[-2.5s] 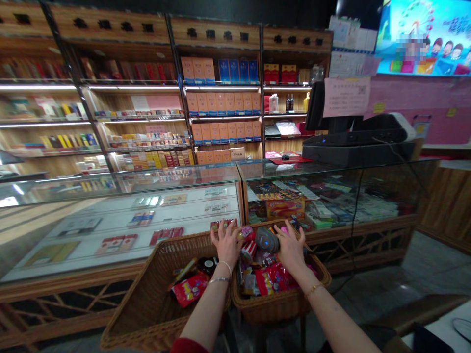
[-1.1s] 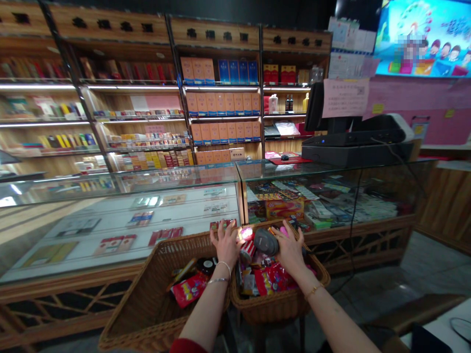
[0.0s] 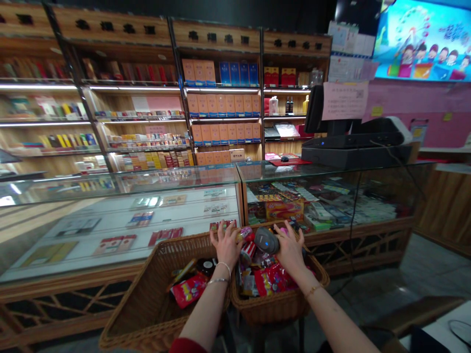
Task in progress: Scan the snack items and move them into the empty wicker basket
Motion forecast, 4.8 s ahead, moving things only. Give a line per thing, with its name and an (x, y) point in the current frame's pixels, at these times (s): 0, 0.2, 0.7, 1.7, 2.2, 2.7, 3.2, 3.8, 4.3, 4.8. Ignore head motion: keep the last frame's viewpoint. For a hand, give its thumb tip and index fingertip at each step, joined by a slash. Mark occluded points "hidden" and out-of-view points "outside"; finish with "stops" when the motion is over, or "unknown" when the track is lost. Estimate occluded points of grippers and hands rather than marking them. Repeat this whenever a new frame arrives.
gray barcode scanner: (267, 240) (267, 238) (265, 238) (248, 243) (247, 244) (249, 241) (262, 236) (282, 238) (287, 241) (290, 242)
small clear pink candy bottle: (247, 233) (246, 232) (241, 229) (214, 232) (194, 256) (169, 285) stops
left hand: (241, 240)/(242, 231) (243, 239)/(242, 231) (242, 234)/(238, 228) (208, 242)/(207, 231) (190, 246)/(184, 235) (198, 245)/(185, 233) (217, 242)/(205, 228) (251, 240)/(243, 225) (270, 251)/(263, 244) (276, 259)/(271, 256)
right hand: (278, 246)/(269, 239) (278, 244)/(269, 238) (277, 244)/(267, 234) (260, 244)/(252, 237) (259, 246)/(251, 241) (260, 243)/(252, 239) (272, 241)/(266, 234) (294, 243)/(286, 233) (298, 248)/(291, 239) (300, 249)/(293, 240)

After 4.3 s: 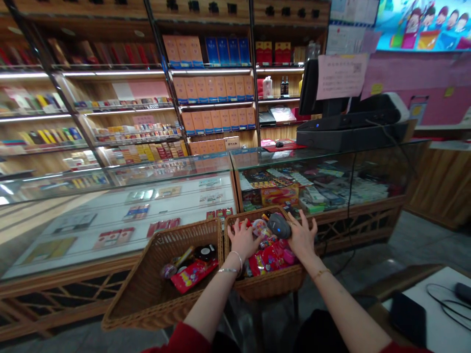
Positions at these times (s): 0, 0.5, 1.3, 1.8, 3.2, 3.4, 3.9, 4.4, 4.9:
gray barcode scanner: (280, 226) (282, 226) (282, 226) (283, 226) (279, 226) (271, 223) (265, 226) stops
left hand: (263, 236)/(257, 230) (269, 243)/(265, 240) (243, 246)/(245, 239) (251, 243)/(253, 235) (230, 229)/(234, 219) stops
right hand: (289, 231)/(283, 223) (292, 232)/(285, 224) (292, 232)/(286, 224) (291, 232)/(285, 224) (290, 232)/(282, 223) (281, 229)/(276, 219) (275, 232)/(268, 223) stops

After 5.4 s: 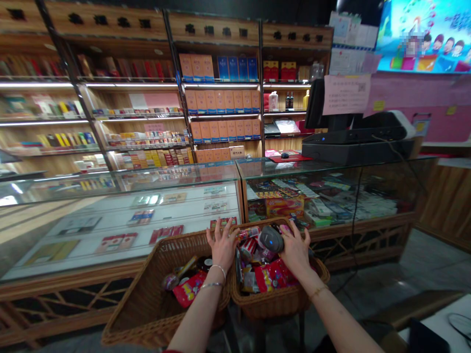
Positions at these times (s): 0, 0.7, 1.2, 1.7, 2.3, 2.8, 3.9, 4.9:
gray barcode scanner: (272, 238) (272, 239) (273, 238) (267, 234) (256, 238) (256, 241) (272, 235) (288, 239)
slim red candy pack: (248, 232) (248, 232) (248, 232) (244, 231) (210, 238) hidden (184, 274) (184, 274)
left hand: (236, 240)/(240, 230) (236, 241)/(240, 230) (236, 240)/(239, 229) (233, 237)/(235, 227) (201, 247)/(203, 236) (188, 251)/(177, 233) (226, 241)/(219, 224) (272, 252)/(259, 245)
right hand: (284, 245)/(276, 236) (284, 246)/(275, 236) (284, 245)/(276, 234) (278, 241)/(271, 234) (267, 242)/(261, 237) (266, 244)/(260, 240) (282, 241)/(276, 233) (299, 245)/(292, 237)

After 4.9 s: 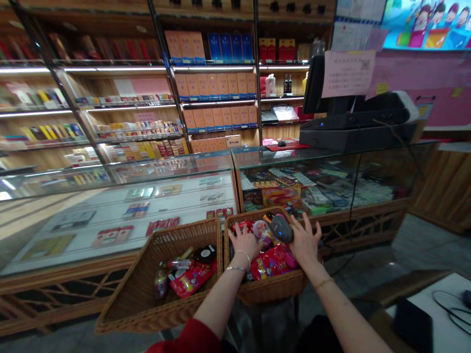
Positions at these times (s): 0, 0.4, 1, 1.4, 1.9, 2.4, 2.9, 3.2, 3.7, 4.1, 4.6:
gray barcode scanner: (282, 228) (282, 229) (280, 230) (279, 228) (262, 227) stops
pink-purple candy cup: (260, 229) (260, 229) (260, 230) (257, 226) (243, 220) stops
left hand: (266, 242)/(254, 236) (267, 244)/(257, 242) (265, 243)/(259, 239) (248, 229)/(245, 223) (238, 227)/(236, 219) stops
right hand: (293, 235)/(286, 226) (291, 234)/(286, 227) (292, 234)/(285, 226) (291, 232)/(283, 225) (273, 230)/(267, 224) stops

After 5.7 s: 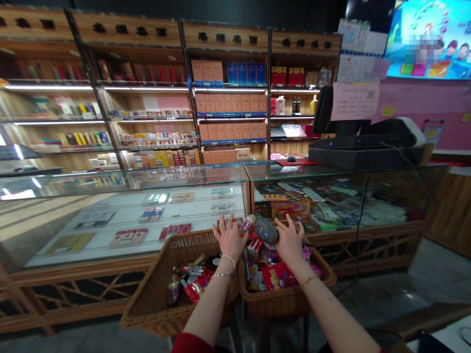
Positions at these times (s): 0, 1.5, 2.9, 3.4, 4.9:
gray barcode scanner: (266, 231) (252, 240) (290, 234) stops
pink-purple candy cup: (247, 225) hidden (197, 258) stops
red and white striped snack cup: (255, 247) (255, 247) (255, 247) (255, 247) (250, 239)
left hand: (246, 231)/(241, 228) (202, 242)/(194, 232) (259, 238)/(249, 218) (271, 247)/(270, 224) (247, 245)/(247, 228)
right hand: (276, 236)/(271, 231) (262, 241)/(257, 238) (300, 237)/(294, 231) (302, 237)/(296, 230) (304, 240)/(297, 233)

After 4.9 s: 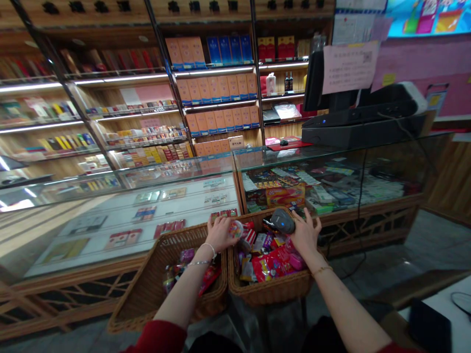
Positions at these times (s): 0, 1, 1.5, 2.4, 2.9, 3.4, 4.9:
gray barcode scanner: (283, 222) (282, 224) (282, 225) (281, 226) (267, 226) stops
red and white striped snack cup: (241, 231) (248, 231) (253, 241) (251, 231) (245, 222) stops
left hand: (237, 239)/(237, 221) (248, 238)/(244, 226) (243, 250)/(245, 230) (245, 242)/(247, 225) (236, 232)/(240, 216) stops
right hand: (295, 228)/(288, 222) (293, 230)/(286, 223) (292, 231)/(286, 222) (293, 229)/(286, 223) (278, 231)/(271, 223) stops

